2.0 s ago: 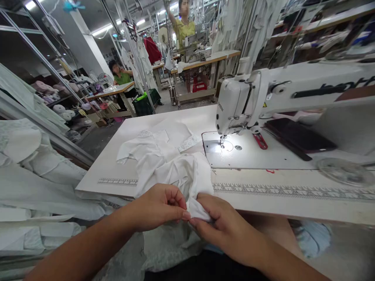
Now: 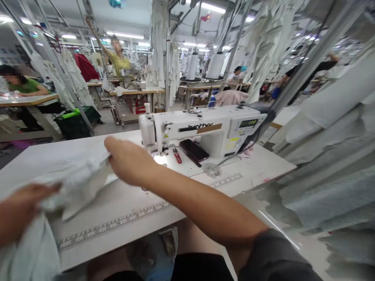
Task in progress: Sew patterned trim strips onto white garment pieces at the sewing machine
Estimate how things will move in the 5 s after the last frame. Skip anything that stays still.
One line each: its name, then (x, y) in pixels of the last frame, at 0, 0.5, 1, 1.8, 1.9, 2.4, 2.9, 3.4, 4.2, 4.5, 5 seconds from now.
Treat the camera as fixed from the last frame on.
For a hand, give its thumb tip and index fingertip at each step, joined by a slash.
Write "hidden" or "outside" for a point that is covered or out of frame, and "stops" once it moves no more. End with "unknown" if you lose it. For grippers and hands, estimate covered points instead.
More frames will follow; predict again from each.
white garment with patterned trim: (62, 191) (80, 188) (92, 165) (103, 162) (104, 161) (108, 159) (106, 160) (104, 160) (105, 157) (105, 159) (103, 158)
right hand: (118, 146)/(110, 145) (156, 200)/(149, 201) (162, 179)/(159, 170) (162, 174)/(159, 173) (162, 174)/(159, 173) (162, 172)/(156, 168) (170, 171)/(159, 172) (161, 165)/(159, 168) (169, 165)/(166, 171) (170, 168)/(166, 173) (169, 167)/(160, 165)

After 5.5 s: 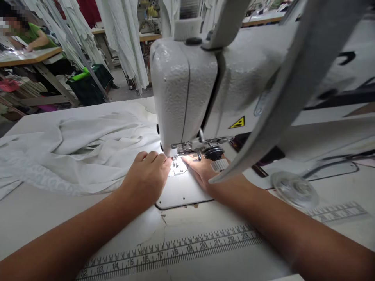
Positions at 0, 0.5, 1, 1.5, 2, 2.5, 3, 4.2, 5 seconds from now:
white garment with patterned trim: (88, 152) (84, 153) (81, 167) (76, 166) (76, 165) (78, 176) (90, 167) (114, 216) outside
left hand: (162, 168)/(169, 166) (156, 172)/(166, 165) (138, 219)/(155, 208) (163, 175)/(163, 179) (168, 172)/(170, 170) (170, 182)/(176, 178) (171, 176)/(177, 170) outside/(156, 271) outside
right hand: (193, 168)/(182, 164) (196, 169)/(192, 174) (189, 182)/(175, 173) (182, 181)/(168, 177) (185, 182)/(172, 179) (197, 186)/(180, 184) (197, 184)/(179, 180) outside unknown

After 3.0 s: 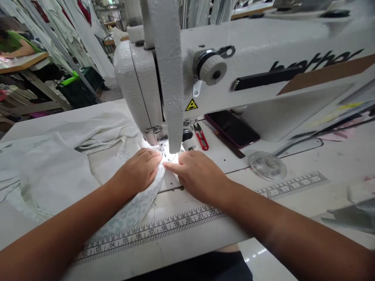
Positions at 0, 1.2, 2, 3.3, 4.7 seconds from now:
white garment with patterned trim: (82, 160) (105, 196) (59, 264) outside (95, 201)
left hand: (158, 164)/(164, 159) (140, 255)/(146, 240) outside unknown
right hand: (183, 170)/(167, 168) outside outside unknown

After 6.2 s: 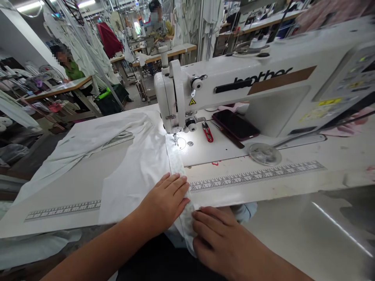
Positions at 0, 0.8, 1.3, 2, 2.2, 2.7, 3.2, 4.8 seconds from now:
white garment with patterned trim: (135, 160) (135, 151) (134, 146) (135, 152) (135, 158) (129, 181) (131, 174) (132, 166)
left hand: (187, 199)/(190, 185) (181, 172)/(184, 166) (172, 148)/(173, 149) (171, 175)/(177, 172) (178, 212)/(184, 200) (182, 267)/(192, 271) (196, 257)/(196, 242) (176, 160)/(179, 153)
right hand: (196, 239)/(194, 242) (191, 197)/(184, 202) (183, 166)/(182, 174) (198, 193)/(184, 186) (192, 232)/(195, 233) (207, 272)/(200, 272) outside/(201, 269) (207, 240)/(205, 242)

